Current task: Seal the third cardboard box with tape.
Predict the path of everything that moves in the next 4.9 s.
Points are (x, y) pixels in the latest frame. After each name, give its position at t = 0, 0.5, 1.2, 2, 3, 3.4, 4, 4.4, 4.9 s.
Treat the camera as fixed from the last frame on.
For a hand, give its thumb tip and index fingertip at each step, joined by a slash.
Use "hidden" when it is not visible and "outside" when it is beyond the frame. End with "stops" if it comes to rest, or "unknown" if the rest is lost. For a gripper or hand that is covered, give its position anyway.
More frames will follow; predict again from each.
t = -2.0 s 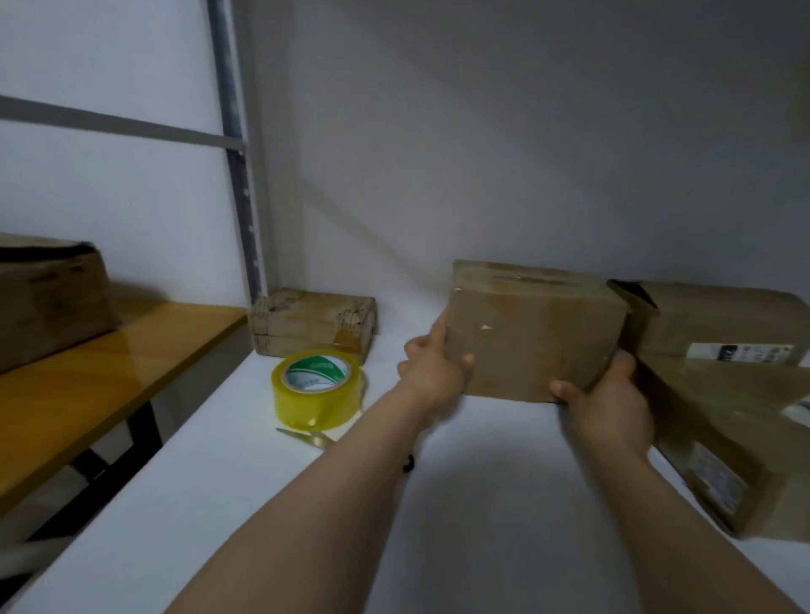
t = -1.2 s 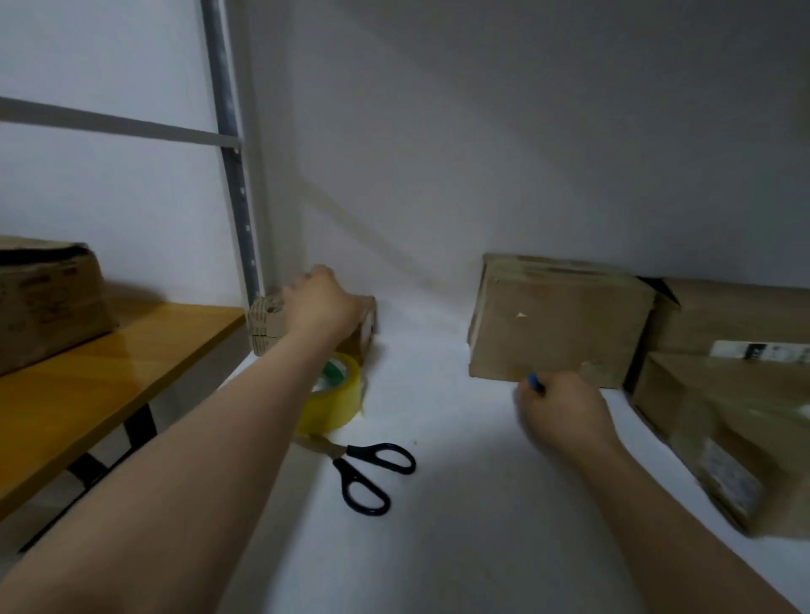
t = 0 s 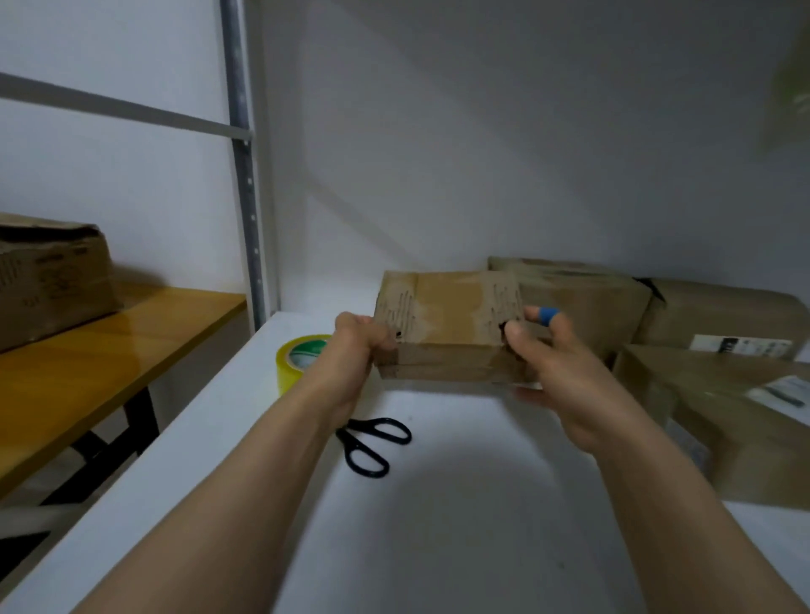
small worn cardboard box: (452, 325) (464, 332) (476, 340) (436, 333) (486, 404) (503, 423) (490, 439) (492, 433) (501, 419)
left hand: (396, 343)/(396, 336) (382, 317)/(405, 307) (399, 370)/(424, 304) (347, 342)/(366, 357) (404, 373)/(405, 326) (436, 392)/(423, 355) (435, 397)/(433, 348) (432, 412)/(431, 353) (419, 404)/(427, 358)
right hand: (507, 317)/(513, 304) (511, 370)/(536, 289) (520, 366)/(556, 274) (541, 342)/(526, 288) (539, 351)/(512, 345) (522, 393)/(518, 349) (441, 404)/(449, 407) (471, 376)/(468, 378) (543, 363)/(531, 374)

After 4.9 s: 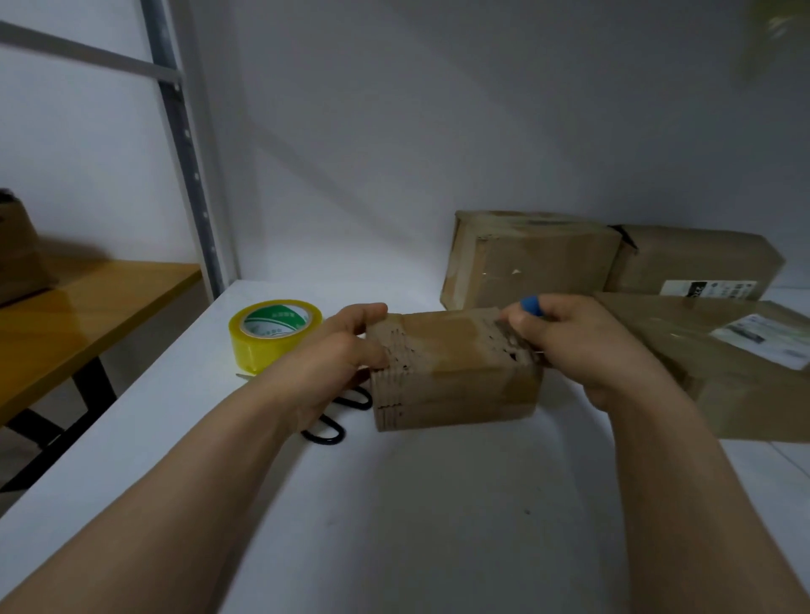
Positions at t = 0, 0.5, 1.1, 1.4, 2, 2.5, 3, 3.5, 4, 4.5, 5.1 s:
small worn cardboard box: (456, 367) (456, 364) (440, 347) (440, 347) (440, 347) (440, 347) (440, 347) (440, 347) (440, 347) (440, 347) (449, 359)
yellow tape roll: (275, 334) (275, 334) (277, 331) (288, 234) (374, 261) (414, 236) (451, 452) (427, 442) (423, 429) (431, 433) (436, 443)
left hand: (382, 363)/(390, 315) (390, 350)/(391, 314) (276, 358)/(286, 339) (324, 269)/(316, 250) (370, 289)/(376, 214) (409, 137)/(411, 141) (406, 262)/(412, 259) (388, 275)/(393, 274) (391, 306)/(395, 303) (404, 284)/(397, 282) (395, 376)/(400, 309)
right hand: (509, 313)/(497, 324) (512, 347)/(502, 321) (527, 277)/(520, 263) (398, 289)/(397, 268) (392, 307)/(390, 283) (418, 245)/(431, 245) (426, 352)/(406, 389) (416, 369)/(396, 402) (419, 359)/(390, 387) (424, 358)/(402, 371) (431, 345)/(432, 340)

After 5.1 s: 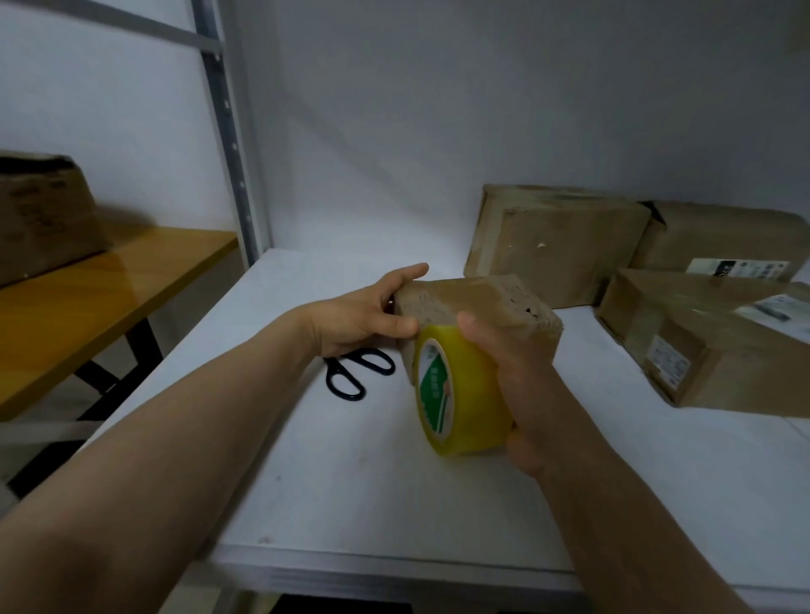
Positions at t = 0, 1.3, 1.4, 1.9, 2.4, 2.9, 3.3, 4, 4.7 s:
small worn cardboard box: (478, 317) (490, 315) (490, 315) (487, 315) (488, 314) (424, 278) (446, 291) (439, 281) (423, 262)
yellow tape roll: (463, 390) (460, 377) (461, 377) (464, 375) (467, 373) (458, 252) (455, 211) (432, 207) (454, 304)
left hand: (424, 336)/(427, 278) (463, 306)/(451, 275) (454, 304)/(451, 278) (422, 368)/(425, 251) (430, 370)/(455, 288) (418, 301)/(427, 278) (422, 263)/(422, 290) (436, 301)/(402, 211) (430, 285)/(404, 204)
right hand: (460, 306)/(459, 304) (462, 318)/(461, 307) (467, 323)/(460, 304) (472, 320)/(464, 299) (480, 324)/(466, 305) (480, 244)/(460, 226) (472, 177)/(453, 189) (444, 185)/(426, 199) (461, 252)/(443, 274)

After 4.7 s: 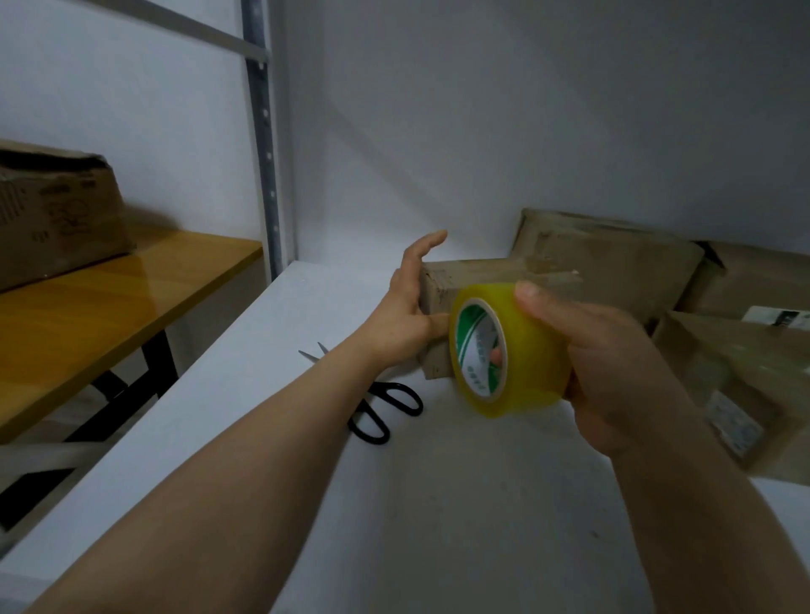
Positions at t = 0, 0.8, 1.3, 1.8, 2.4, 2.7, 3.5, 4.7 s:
small worn cardboard box: (487, 304) (481, 306) (480, 344) (490, 345) (485, 349) (484, 348) (466, 325) (470, 307)
yellow tape roll: (509, 348) (507, 321) (484, 275) (476, 275) (476, 274) (470, 277) (507, 366) (475, 225)
left hand: (473, 319)/(449, 230) (447, 332)/(432, 248) (453, 332)/(423, 281) (467, 372)/(445, 287) (470, 375)/(455, 288) (464, 376)/(444, 286) (463, 355)/(422, 274) (458, 294)/(439, 264)
right hand: (525, 293)/(494, 311) (520, 303)/(492, 293) (474, 292)/(472, 275) (468, 292)/(465, 278) (467, 287)/(463, 277) (466, 297)/(462, 281) (516, 297)/(504, 322) (515, 168)/(466, 212)

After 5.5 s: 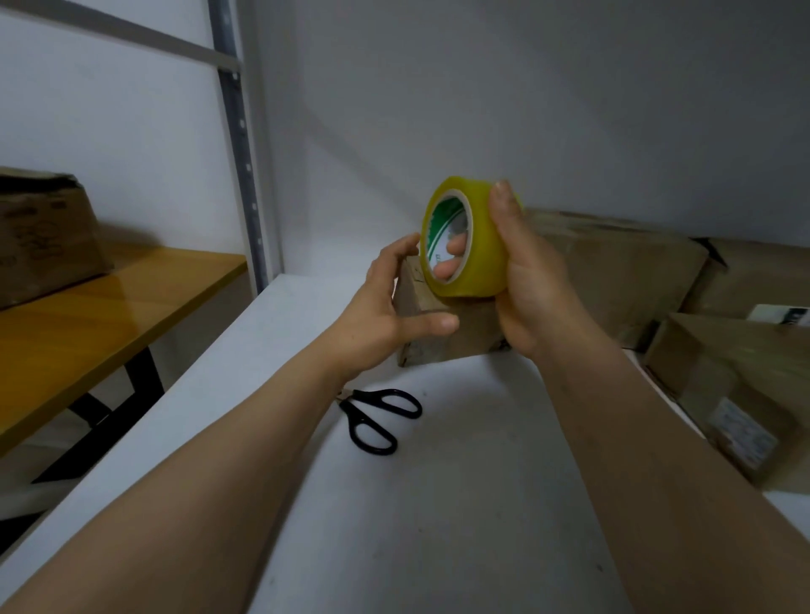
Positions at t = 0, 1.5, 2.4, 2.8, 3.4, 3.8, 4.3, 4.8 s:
small worn cardboard box: (462, 317) (470, 300) (469, 299) (464, 294) (467, 308) (470, 308) (470, 306) (469, 286)
yellow tape roll: (467, 238) (478, 334) (432, 343) (432, 343) (411, 320) (443, 348) (446, 346) (433, 330)
black-handled scissors: (354, 403) (354, 403) (356, 404) (467, 325) (419, 241) (422, 245) (427, 240) (521, 307)
left hand: (459, 318)/(421, 240) (438, 291)/(431, 263) (423, 284)/(429, 251) (427, 283)/(434, 253) (422, 268)/(411, 292) (435, 300)/(430, 310) (423, 301)/(439, 306) (437, 289)/(438, 307)
right hand: (490, 185)/(448, 243) (487, 269)/(456, 291) (360, 415)/(367, 393) (485, 361)/(461, 308) (439, 267)/(428, 235) (439, 273)/(429, 241) (442, 266)/(435, 234) (544, 332)/(520, 321)

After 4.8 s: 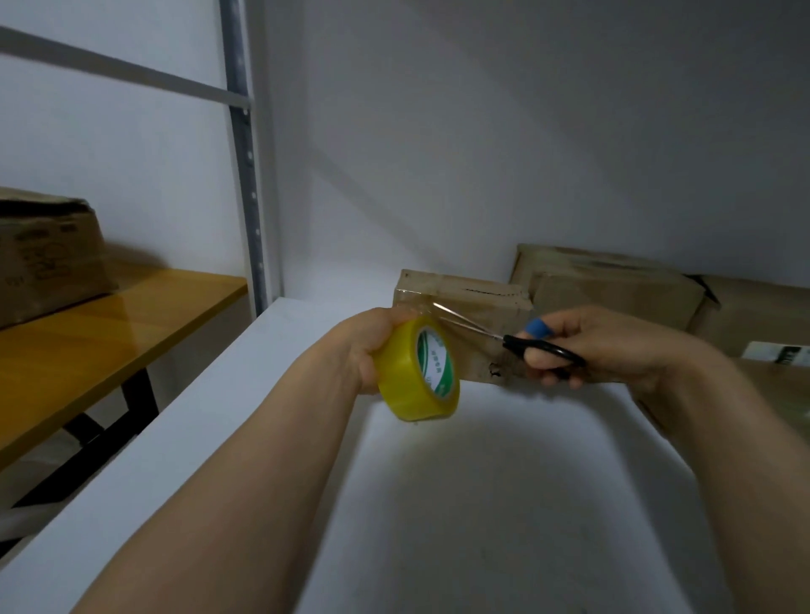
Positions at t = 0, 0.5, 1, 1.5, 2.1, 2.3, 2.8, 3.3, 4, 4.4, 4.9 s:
small worn cardboard box: (464, 325) (464, 325) (464, 325) (464, 325) (464, 325) (464, 325) (464, 325) (450, 320) (436, 319) (435, 320) (443, 344)
yellow tape roll: (418, 368) (413, 367) (402, 368) (394, 373) (376, 393) (362, 398) (312, 413) (288, 399) (329, 423) (353, 442) hidden
black-handled scissors: (510, 342) (488, 332) (467, 322) (469, 333) (469, 347) (456, 388) (409, 419) stops
left hand: (430, 320)/(432, 336) (430, 319)/(429, 335) (425, 321)/(422, 334) (424, 327)/(424, 335) (421, 334)/(415, 343) (406, 335)/(402, 346) (392, 337)/(394, 343) (388, 339)/(395, 343) (398, 335)/(409, 343) (402, 341)/(415, 348) (376, 295)/(383, 309)
right hand: (531, 368)/(511, 355) (502, 348)/(491, 348) (482, 335)/(472, 336) (487, 349)/(477, 338) (486, 370)/(475, 355) (470, 416)/(466, 394) (430, 359)/(422, 370) (405, 308)/(430, 284) (473, 322)/(498, 260) (465, 336)/(490, 282) (493, 319)/(500, 319)

